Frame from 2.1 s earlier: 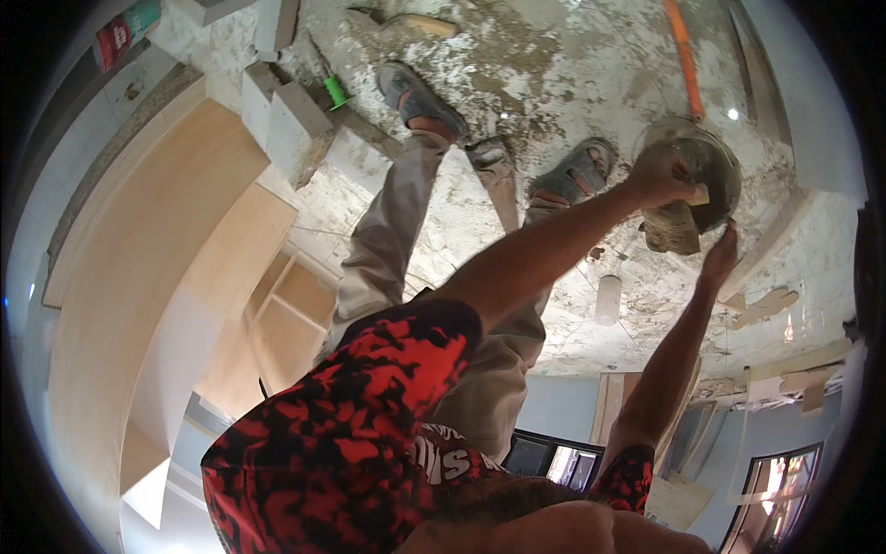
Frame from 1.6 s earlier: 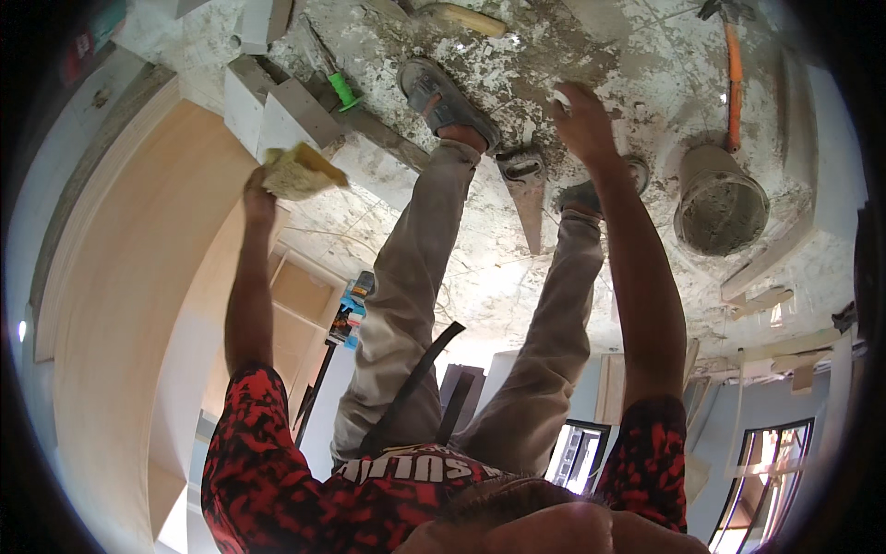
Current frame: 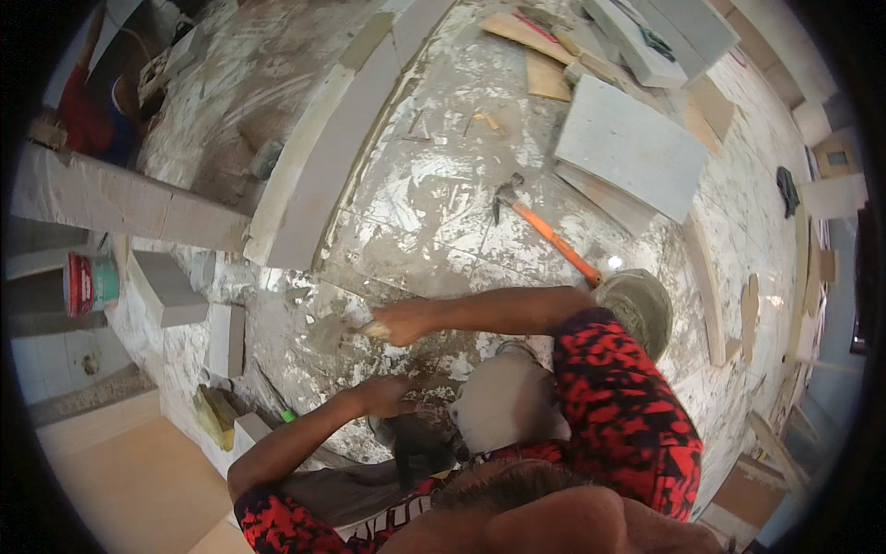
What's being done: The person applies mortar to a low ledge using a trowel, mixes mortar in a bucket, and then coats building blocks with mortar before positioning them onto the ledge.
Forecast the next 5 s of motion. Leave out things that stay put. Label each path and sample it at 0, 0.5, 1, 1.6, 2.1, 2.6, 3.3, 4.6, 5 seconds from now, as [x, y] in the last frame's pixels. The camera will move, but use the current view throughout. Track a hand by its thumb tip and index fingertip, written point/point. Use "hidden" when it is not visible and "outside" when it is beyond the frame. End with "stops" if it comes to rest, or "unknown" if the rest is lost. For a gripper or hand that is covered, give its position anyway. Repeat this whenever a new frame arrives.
mortar bucket: [634, 310] [625, 320] [606, 326] [433, 249] [427, 241] [423, 237] [426, 240] [444, 240] [436, 240]
wooden-handled trowel: [353, 330] [646, 289] [676, 325] [505, 265] [467, 231] [432, 281] [427, 261] [477, 240] [471, 233]
left hand: [419, 406]/[420, 388] [587, 317]/[575, 298] [597, 294]/[598, 289] [383, 191]/[391, 200] [379, 186]/[378, 192] [366, 183]/[372, 190] [379, 178]/[384, 184] [408, 173]/[411, 178] [395, 180]/[397, 187]
right hand: [396, 340]/[378, 321] [635, 337]/[629, 309] [659, 365]/[661, 333] [544, 289]/[533, 258] [498, 232]/[487, 210] [448, 288]/[451, 267] [469, 245]/[451, 225] [505, 246]/[506, 227] [502, 258]/[487, 235]

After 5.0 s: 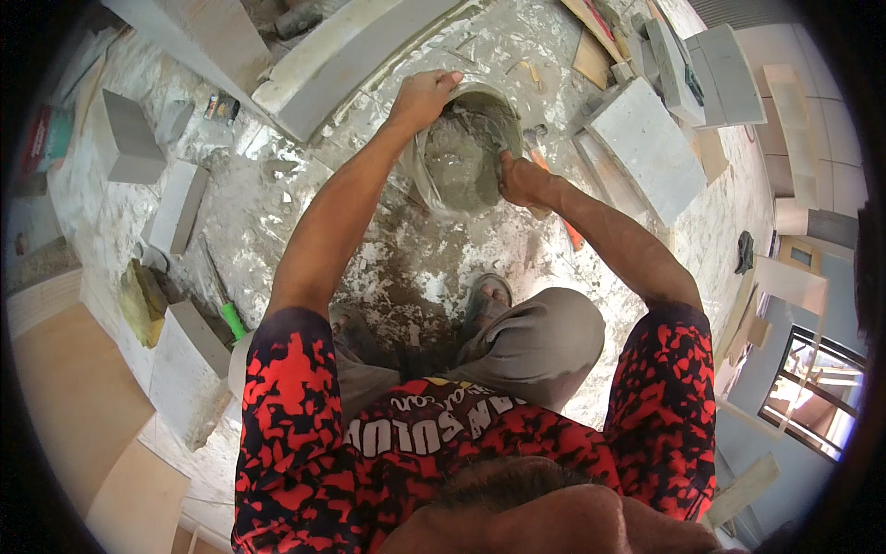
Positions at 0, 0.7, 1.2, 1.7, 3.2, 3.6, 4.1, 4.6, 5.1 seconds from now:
mortar bucket: [467, 148] [461, 168] [471, 161] [460, 157] [467, 154] [461, 164] [466, 162] stops
wooden-handled trowel: [496, 155] [463, 214] [501, 183] [461, 202] [482, 172] [495, 186] [479, 196] [479, 207] [489, 163]
left hand: [457, 75]/[447, 85] [466, 97]/[458, 101] [466, 87]/[456, 94] [448, 86]/[439, 91] [452, 82]/[444, 93] [454, 93]/[445, 102] [457, 91]/[449, 96] [454, 88]/[445, 94] [462, 88]/[451, 97]
right hand: [508, 191]/[499, 166] [471, 210]/[466, 223] [517, 205]/[513, 184] [463, 219]/[465, 198] [504, 200]/[499, 180] [498, 203]/[499, 185] [483, 216]/[474, 191] [474, 222]/[479, 195] [503, 197]/[503, 179]

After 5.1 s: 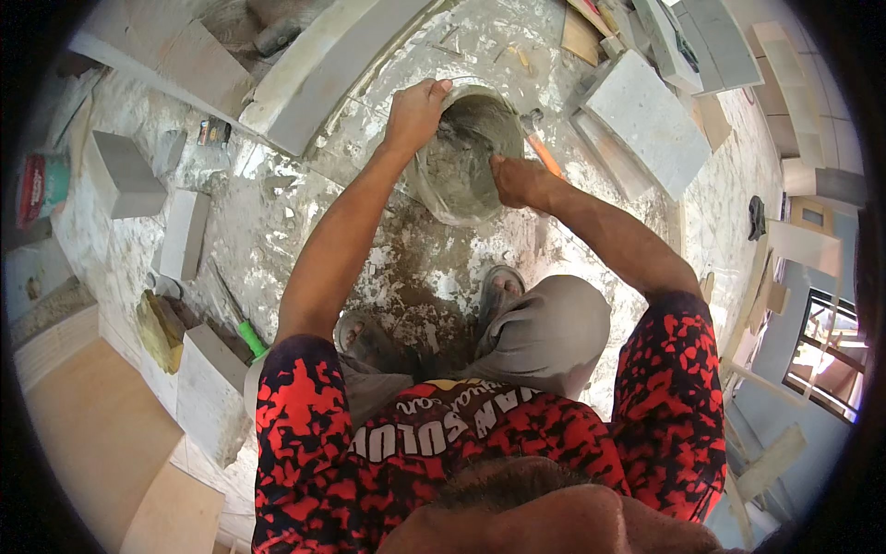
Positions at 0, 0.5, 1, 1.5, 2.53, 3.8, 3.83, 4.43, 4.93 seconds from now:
mortar bucket: [467, 155] [460, 161] [459, 149] [464, 155] [474, 149] [473, 148] [479, 150] [488, 156] [467, 147]
wooden-handled trowel: [489, 155] [457, 203] [509, 161] [496, 142] [503, 156] [490, 178] [500, 173] [515, 189] [487, 187]
left hand: [450, 83]/[441, 94] [434, 87]/[426, 97] [438, 79]/[430, 88] [451, 80]/[441, 94] [457, 78]/[447, 95] [455, 76]/[447, 91] [457, 78]/[449, 92] [479, 79]/[473, 91] [441, 75]/[435, 89]
right hand: [507, 188]/[505, 170] [466, 194]/[452, 206] [510, 185]/[506, 161] [512, 175]/[508, 159] [516, 177]/[514, 159] [509, 196]/[506, 172] [514, 191]/[512, 166] [520, 202]/[520, 181] [512, 198]/[502, 184]

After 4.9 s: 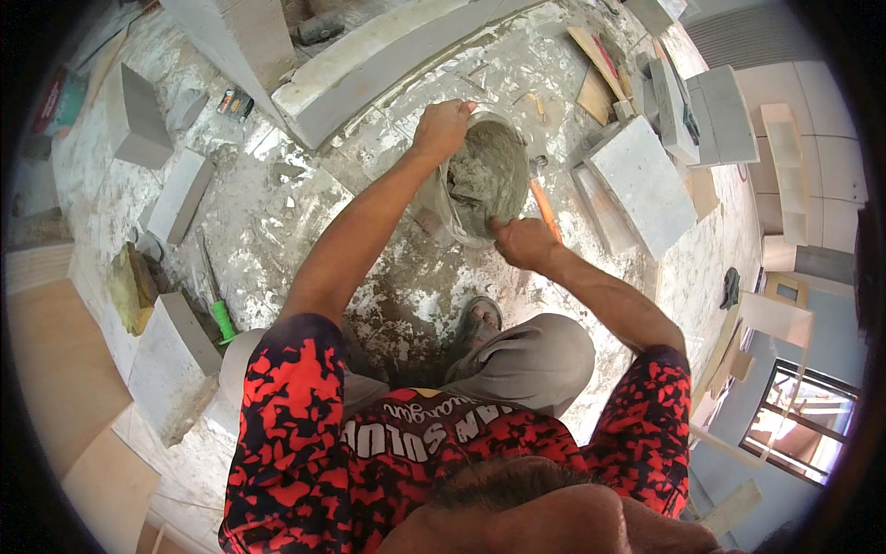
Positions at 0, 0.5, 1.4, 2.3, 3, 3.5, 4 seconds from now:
mortar bucket: [479, 177] [487, 183] [490, 182] [493, 189] [489, 185] [482, 192] [479, 186]
wooden-handled trowel: [487, 219] [512, 193] [518, 196] [493, 232] [496, 216] [477, 230] [503, 202]
left hand: [472, 105]/[462, 116] [490, 110]/[476, 122] [490, 109]/[481, 119] [503, 115]/[489, 129] [496, 114]/[483, 127] [495, 119]/[482, 127] [487, 110]/[473, 117]
right hand: [509, 234]/[502, 219] [519, 209]/[520, 192] [532, 214]/[527, 189] [491, 249]/[494, 237] [495, 241]/[500, 221] [482, 221]/[470, 236] [508, 221]/[506, 191]

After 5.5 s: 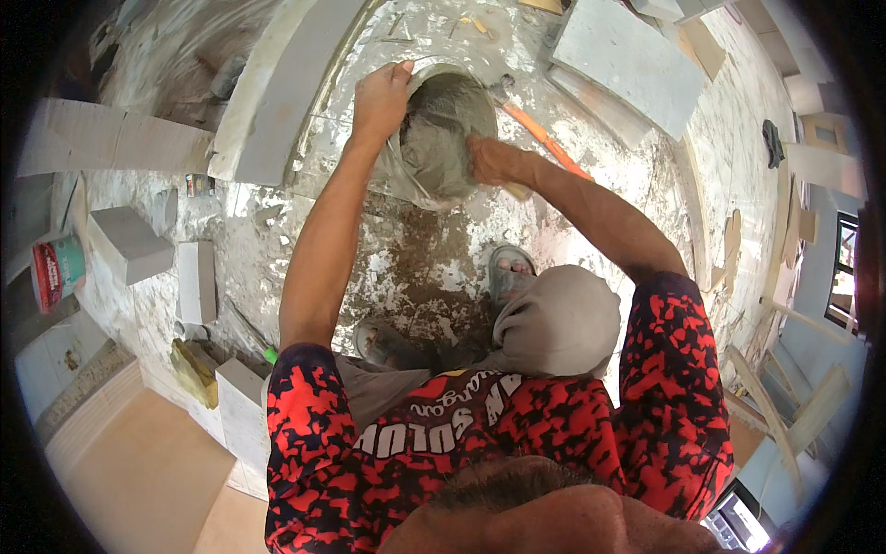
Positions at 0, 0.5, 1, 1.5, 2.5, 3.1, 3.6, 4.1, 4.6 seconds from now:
mortar bucket: [440, 136] [432, 137] [430, 137] [433, 137] [431, 137] [437, 139] [430, 151] [434, 147] [431, 139]
wooden-handled trowel: [469, 148] [451, 136] [437, 169] [454, 118] [435, 148] [485, 120] [449, 186] [440, 183] [440, 183]
left hand: [408, 62]/[402, 78] [396, 66]/[392, 79] [391, 67]/[387, 80] [395, 65]/[392, 78] [391, 64]/[388, 80] [411, 62]/[408, 81] [404, 78]/[402, 92] [409, 76]/[407, 90] [389, 70]/[387, 83]
right hand: [477, 170]/[477, 152] [469, 167]/[463, 152] [464, 185]/[456, 172] [472, 159]/[470, 147] [467, 178]/[450, 152] [501, 140]/[500, 122] [443, 197]/[450, 197] [442, 168]/[433, 187] [463, 194]/[461, 183]

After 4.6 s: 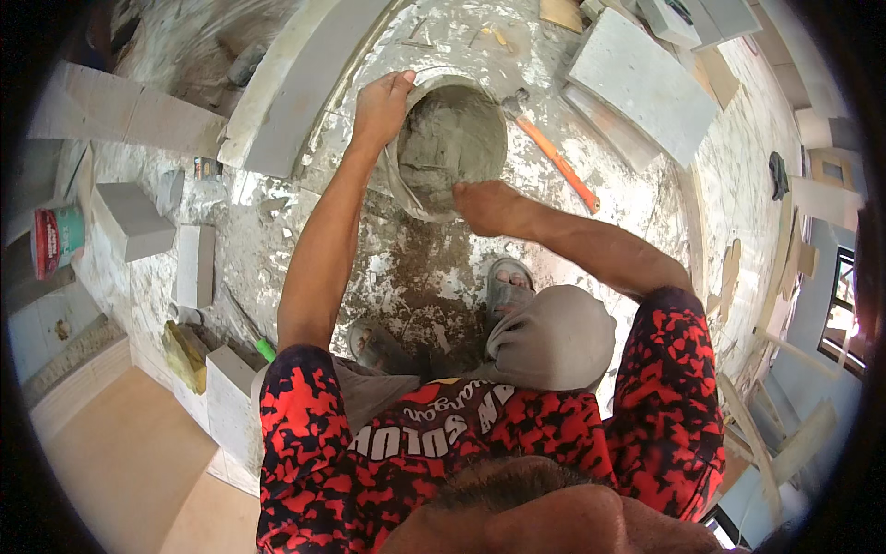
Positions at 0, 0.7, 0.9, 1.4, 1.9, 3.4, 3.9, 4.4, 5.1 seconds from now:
wooden-handled trowel: [450, 190] [461, 179] [457, 187] [455, 188] [479, 159] [454, 186] [465, 148] [456, 195] [442, 163]
left hand: [411, 72]/[407, 86] [418, 70]/[416, 82] [421, 70]/[418, 83] [428, 71]/[424, 86] [435, 79]/[428, 93] [411, 71]/[406, 86] [423, 69]/[420, 83] [433, 81]/[428, 94] [400, 72]/[396, 86]
right hand: [471, 203]/[470, 192] [476, 201]/[477, 183] [473, 208]/[474, 192] [482, 209]/[477, 191] [484, 184]/[490, 161] [476, 198]/[471, 184] [486, 168]/[483, 152] [456, 213]/[462, 210] [463, 182]/[463, 166]

